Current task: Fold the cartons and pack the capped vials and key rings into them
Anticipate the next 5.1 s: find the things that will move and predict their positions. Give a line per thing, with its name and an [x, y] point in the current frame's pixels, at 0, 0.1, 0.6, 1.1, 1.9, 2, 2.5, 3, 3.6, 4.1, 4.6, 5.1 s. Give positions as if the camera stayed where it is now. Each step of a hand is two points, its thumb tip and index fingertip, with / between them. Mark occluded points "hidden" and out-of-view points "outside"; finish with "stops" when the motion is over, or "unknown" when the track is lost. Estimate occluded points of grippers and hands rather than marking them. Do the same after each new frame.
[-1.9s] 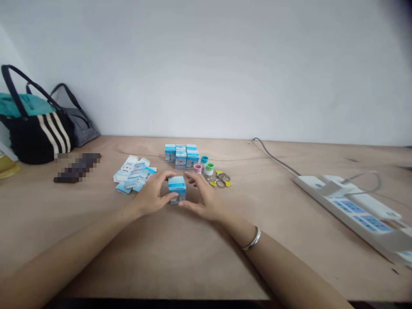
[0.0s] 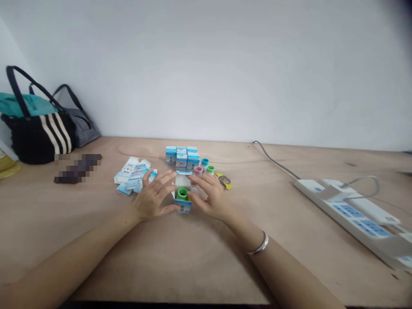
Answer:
small blue and white carton: [183, 202] [183, 202] [174, 201] [174, 206] [175, 204] [175, 203] [171, 202] [171, 201] [177, 200] [179, 196] [181, 201] [180, 205]
green-capped vial: [182, 195] [182, 195] [182, 198] [207, 191] [198, 177] stops
key ring with yellow tag: hidden hidden hidden [197, 219] [197, 219] [194, 215] [218, 184] [219, 186] hidden hidden hidden hidden
left hand: [178, 205]/[178, 189] [177, 206]/[177, 191] [179, 206]/[176, 193] [179, 209]/[185, 196] [178, 209]/[184, 192] [178, 209]/[183, 191] [173, 212]/[177, 185] [165, 207]/[176, 188] [172, 203]/[181, 190] [171, 192]/[174, 182] [171, 203]/[179, 188] [168, 208]/[174, 202]
right hand: [190, 191]/[186, 179] [189, 191]/[185, 182] [185, 201]/[185, 202] [208, 185]/[212, 188] [192, 207]/[199, 201] [192, 221]/[197, 211] [217, 189]/[224, 192] [228, 197]/[226, 200] [205, 179]/[207, 179] [183, 205]/[184, 198] [186, 207]/[186, 202] [186, 213]/[179, 205]

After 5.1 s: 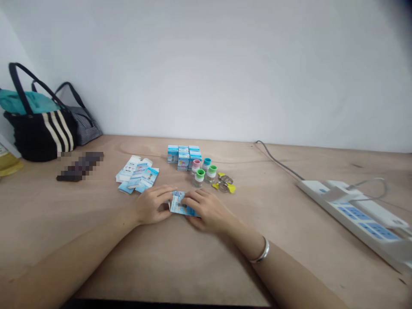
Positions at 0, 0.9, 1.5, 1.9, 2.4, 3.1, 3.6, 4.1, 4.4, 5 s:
small blue and white carton: [182, 204] [183, 202] [146, 156] [130, 167] stops
small blue and white carton: [173, 154] [173, 154] [173, 154] [173, 154] [174, 155] [186, 197] [186, 198] [185, 199] stops
left hand: [169, 208]/[175, 201] [175, 194]/[182, 184] [136, 164]/[139, 155] [130, 164]/[130, 158] [172, 154]/[176, 144] [183, 201]/[182, 184] [182, 205]/[172, 179] [183, 205]/[183, 182] [182, 205]/[182, 178] [180, 205]/[183, 188]
right hand: [188, 213]/[181, 204] [194, 191]/[193, 190] [192, 199]/[190, 185] [191, 204]/[188, 192] [190, 207]/[188, 202] [185, 203]/[187, 180] [191, 179]/[188, 179] [186, 199]/[184, 193] [190, 191]/[192, 192] [192, 194]/[190, 192]

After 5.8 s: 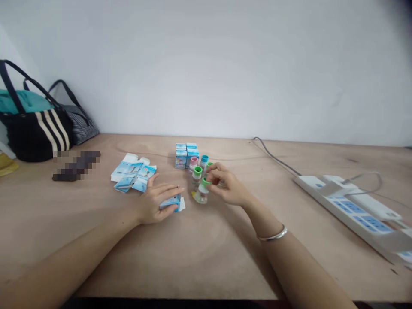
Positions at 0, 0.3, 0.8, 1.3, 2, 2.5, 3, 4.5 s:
small blue and white carton: [171, 203] [170, 204] [171, 204] [170, 200] [178, 200] [176, 197] [181, 193] [128, 153]
green-capped vial: [203, 191] [207, 176] [187, 172] stops
key ring with yellow tag: [196, 195] [196, 195] [196, 195] [203, 194] [214, 180] hidden hidden hidden
left hand: [175, 204]/[183, 190] [175, 203]/[184, 189] [175, 204]/[184, 190] [173, 205]/[176, 183] [178, 210]/[185, 192] [171, 193]/[171, 177] [164, 187]/[169, 175] [120, 159]/[117, 151]
right hand: [209, 185]/[211, 186] [208, 175]/[210, 176] [203, 173]/[202, 167] [204, 198]/[207, 201] [211, 170]/[213, 173] [183, 203]/[184, 196] [186, 201]/[188, 193] [188, 196]/[190, 182]

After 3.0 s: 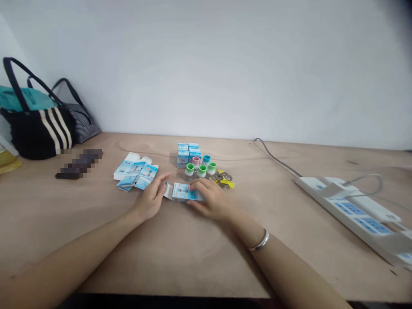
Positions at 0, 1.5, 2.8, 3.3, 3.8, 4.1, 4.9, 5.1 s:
small blue and white carton: [184, 192] [131, 152] [128, 168] stops
small blue and white carton: [183, 159] [183, 159] [175, 167] [185, 198] [185, 200] [184, 199] [173, 199] [172, 200]
left hand: [167, 187]/[172, 175] [123, 158]/[120, 150] [175, 170]/[175, 161] [182, 205]/[179, 183] [184, 209]/[179, 184] [183, 210]/[180, 181] [179, 206]/[179, 183] [179, 207]/[179, 187]
right hand: [189, 201]/[190, 193] [190, 196]/[192, 182] [190, 199]/[190, 185] [182, 203]/[180, 184] [197, 174]/[197, 172] [189, 193]/[184, 191] [184, 201]/[187, 199] [184, 203]/[187, 206]

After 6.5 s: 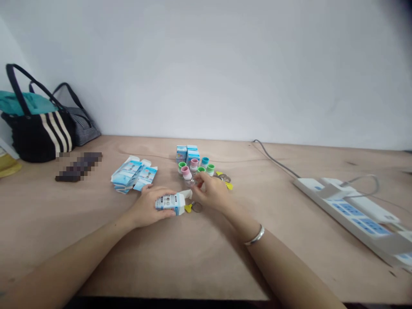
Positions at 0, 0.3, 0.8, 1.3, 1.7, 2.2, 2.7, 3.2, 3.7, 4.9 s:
small blue and white carton: [170, 203] [169, 203] [168, 203] [169, 202] [170, 199] [170, 200] [172, 201] [172, 200] [172, 200] [179, 200]
key ring with yellow tag: [194, 208] [193, 205] [197, 209] [198, 210] [193, 211] [203, 199] [216, 181] hidden hidden hidden
left hand: [174, 210]/[177, 193] [173, 210]/[175, 192] [173, 210]/[175, 192] [172, 208]/[171, 194] [171, 206]/[173, 190] [170, 204]/[174, 195] [169, 206]/[178, 196] [168, 208]/[177, 195] [170, 208]/[174, 191] [161, 191]/[169, 178]
right hand: [193, 186]/[194, 179] [193, 212]/[192, 195] [187, 207]/[188, 185] [201, 209]/[202, 199] [203, 215]/[201, 204] [209, 200]/[211, 201] [217, 176]/[217, 177] [184, 171]/[191, 166] [187, 170]/[193, 165] [186, 203]/[184, 186]

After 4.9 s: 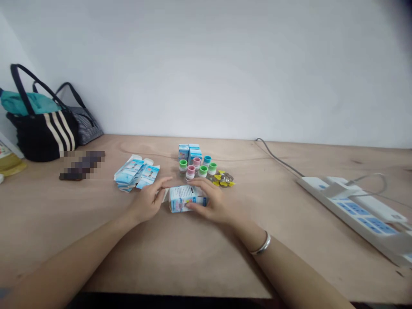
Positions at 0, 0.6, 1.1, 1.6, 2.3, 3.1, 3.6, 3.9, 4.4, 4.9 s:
left hand: [164, 190]/[172, 177] [166, 196]/[178, 184] [177, 200]/[183, 183] [177, 211]/[184, 190] [172, 189]/[175, 185] [179, 199]/[180, 192] [179, 206]/[184, 201] [178, 205]/[181, 189] [176, 206]/[180, 209] [175, 198]/[183, 194]
right hand: [189, 202]/[187, 185] [187, 198]/[184, 190] [187, 199]/[183, 184] [193, 214]/[186, 188] [197, 195]/[202, 192] [198, 203]/[198, 194] [191, 207]/[189, 210] [190, 201]/[188, 184] [195, 210]/[193, 214] [189, 206]/[189, 188]

